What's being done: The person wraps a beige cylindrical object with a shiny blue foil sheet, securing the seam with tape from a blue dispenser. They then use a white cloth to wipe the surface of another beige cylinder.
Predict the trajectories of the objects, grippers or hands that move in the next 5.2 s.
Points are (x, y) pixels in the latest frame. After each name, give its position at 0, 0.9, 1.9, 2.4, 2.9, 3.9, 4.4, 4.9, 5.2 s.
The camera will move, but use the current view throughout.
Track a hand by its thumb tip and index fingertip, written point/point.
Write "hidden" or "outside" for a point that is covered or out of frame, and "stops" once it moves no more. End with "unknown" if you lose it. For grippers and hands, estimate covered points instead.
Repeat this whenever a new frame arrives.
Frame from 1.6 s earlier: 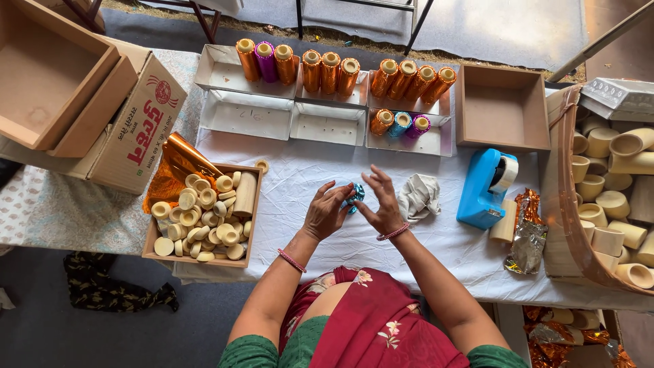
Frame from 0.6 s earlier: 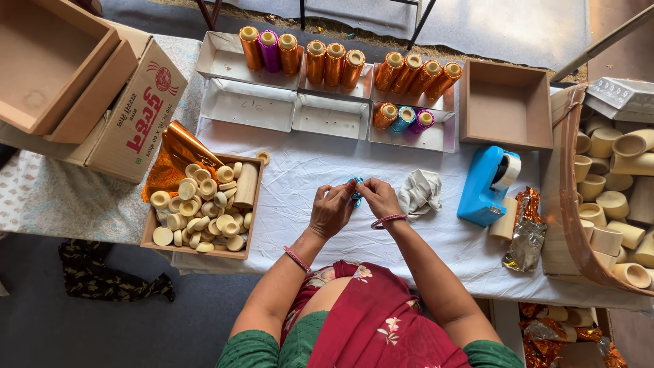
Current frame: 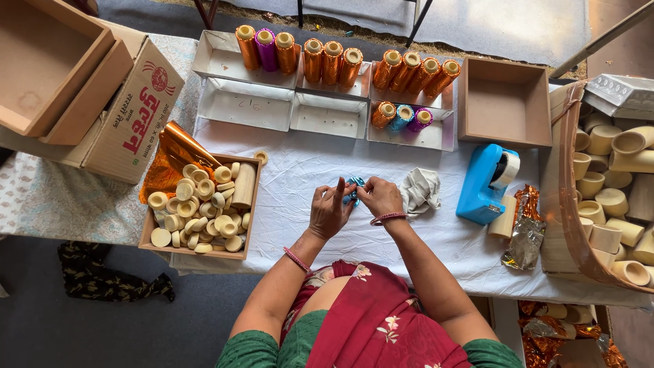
left hand: (355, 201)/(339, 177) (363, 203)/(351, 172) (357, 191)/(352, 174) (356, 189)/(352, 171) (356, 192)/(355, 174) (354, 192)/(355, 174) (353, 190)/(353, 168) (355, 193)/(357, 180) (351, 188)/(353, 183)
right hand: (359, 187)/(366, 191) (364, 191)/(369, 186) (359, 186)/(363, 182) (363, 184)/(358, 181) (358, 188)/(360, 182) (367, 182)/(371, 178) (361, 191)/(358, 180) (358, 189)/(359, 184) (359, 191)/(357, 186)

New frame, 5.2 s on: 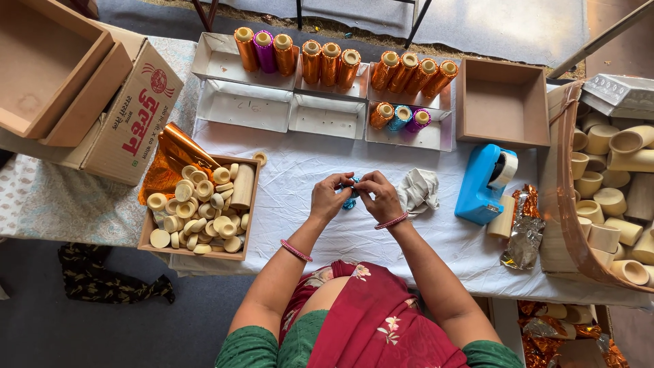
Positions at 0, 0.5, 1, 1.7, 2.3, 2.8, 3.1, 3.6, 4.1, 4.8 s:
left hand: (350, 188)/(352, 182) (354, 198)/(354, 186) (352, 198)/(351, 189) (355, 202)/(353, 194) stops
right hand: (358, 190)/(356, 186) (360, 198)/(356, 188) (422, 190)/(430, 178) (496, 196)/(492, 200) (500, 201)/(500, 204) (494, 208)/(511, 210) (494, 213)/(512, 219) (483, 214)/(497, 221) (368, 198)/(377, 187) (364, 186)/(377, 177)

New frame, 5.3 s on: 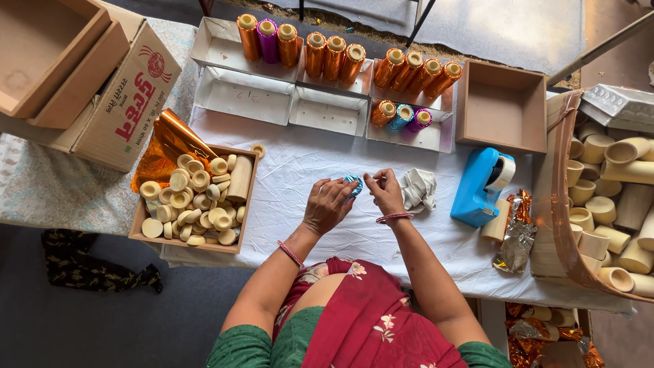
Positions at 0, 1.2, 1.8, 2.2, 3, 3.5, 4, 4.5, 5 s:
left hand: (352, 197)/(355, 179) (352, 198)/(346, 171) (353, 201)/(335, 177) (355, 204)/(350, 179) (356, 206)/(357, 188) (354, 206)/(351, 189) (354, 204)/(348, 192) (353, 201)/(352, 189) (224, 193)/(217, 177)
right hand: (364, 177)/(375, 179) (347, 197)/(352, 190) (355, 203)/(359, 191) (353, 201)/(359, 192) (360, 182)/(361, 175) (359, 191)/(362, 180) (356, 185)/(359, 182) (358, 193)/(361, 181) (389, 186)/(398, 175)

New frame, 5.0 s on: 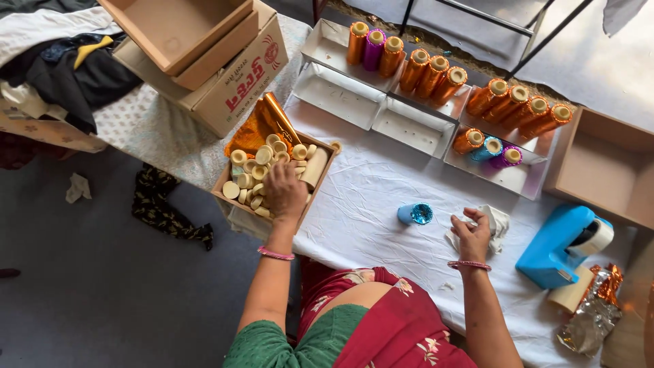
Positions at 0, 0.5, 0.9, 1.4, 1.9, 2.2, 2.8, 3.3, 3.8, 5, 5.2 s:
blue foil-wrapped cylinder: (415, 215) (415, 213) (423, 212) (421, 213) (425, 214) (427, 208) outside outside (389, 30) stops
small round beige cap: hidden (379, 181) (435, 210) (433, 210) (432, 210) (433, 206) outside outside (393, 16) stops
left hand: (294, 179)/(293, 163) (373, 188)/(378, 177) (414, 214)/(427, 196) (417, 223)/(426, 206) (420, 232)/(429, 199) (417, 224)/(422, 196) (364, 56)/(354, 28) (363, 51)/(356, 30) (355, 43)/(342, 12) (291, 166)/(279, 151) (341, 178)/(339, 165)
right hand: (453, 217)/(466, 210) (420, 209)/(424, 199) (422, 217)/(429, 213) (422, 217)/(424, 215) (431, 211)/(430, 205) (428, 205)/(427, 202) (409, 208)/(424, 193) (408, 214)/(427, 195) (412, 213)/(429, 193) (535, 202)/(551, 197) (523, 188)/(540, 193)

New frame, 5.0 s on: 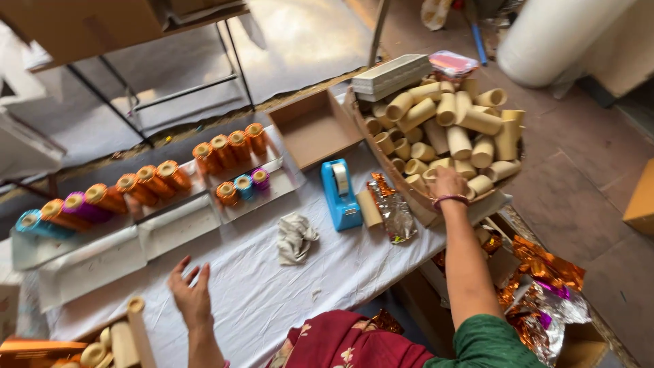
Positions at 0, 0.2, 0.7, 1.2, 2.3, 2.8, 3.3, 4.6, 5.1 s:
beige hollow cylinder: hidden (421, 176) (312, 240) (325, 240) (328, 234) (332, 233) (329, 237) hidden (330, 234)
white cloth: (296, 238) (296, 238) (375, 250) (330, 258) (335, 260) (327, 257) (324, 270) (327, 260) (335, 246)
left hand: (207, 265)/(187, 257) (263, 248)/(256, 236) (300, 226)/(312, 234) (315, 225)/(324, 231) (319, 220)/(320, 223) (341, 236)/(337, 231) (323, 227)/(331, 230) (337, 237)/(328, 222) (344, 249)/(337, 231)
right hand: (428, 184)/(436, 175) (410, 182)/(424, 180) (368, 236)/(371, 214) (335, 239)/(330, 225) (338, 241)/(340, 229) (338, 238)/(337, 221) (334, 254)/(324, 247) (337, 242)/(335, 223) (345, 226)/(341, 213)

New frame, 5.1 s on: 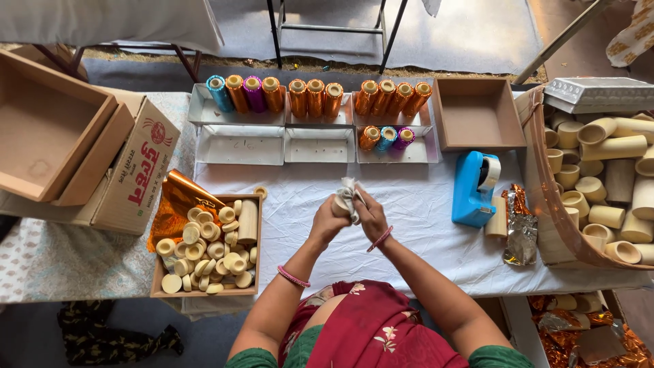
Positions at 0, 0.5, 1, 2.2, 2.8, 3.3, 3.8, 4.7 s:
white cloth: (348, 197) (341, 207) (357, 231) (350, 210) (351, 209) (343, 205) (339, 209) (348, 220)
left hand: (352, 221)/(346, 204) (338, 200)/(350, 202) (342, 196)/(345, 208) (339, 196)/(345, 204) (333, 197)/(339, 216) (337, 208)/(343, 212) (323, 193)/(334, 210) (337, 208)/(339, 199)
right hand: (354, 199)/(351, 186) (344, 225)/(333, 212) (356, 210)/(352, 196) (349, 214)/(346, 200) (351, 220)/(350, 211) (348, 211)/(342, 199) (352, 217)/(343, 209) (349, 216)/(343, 203)

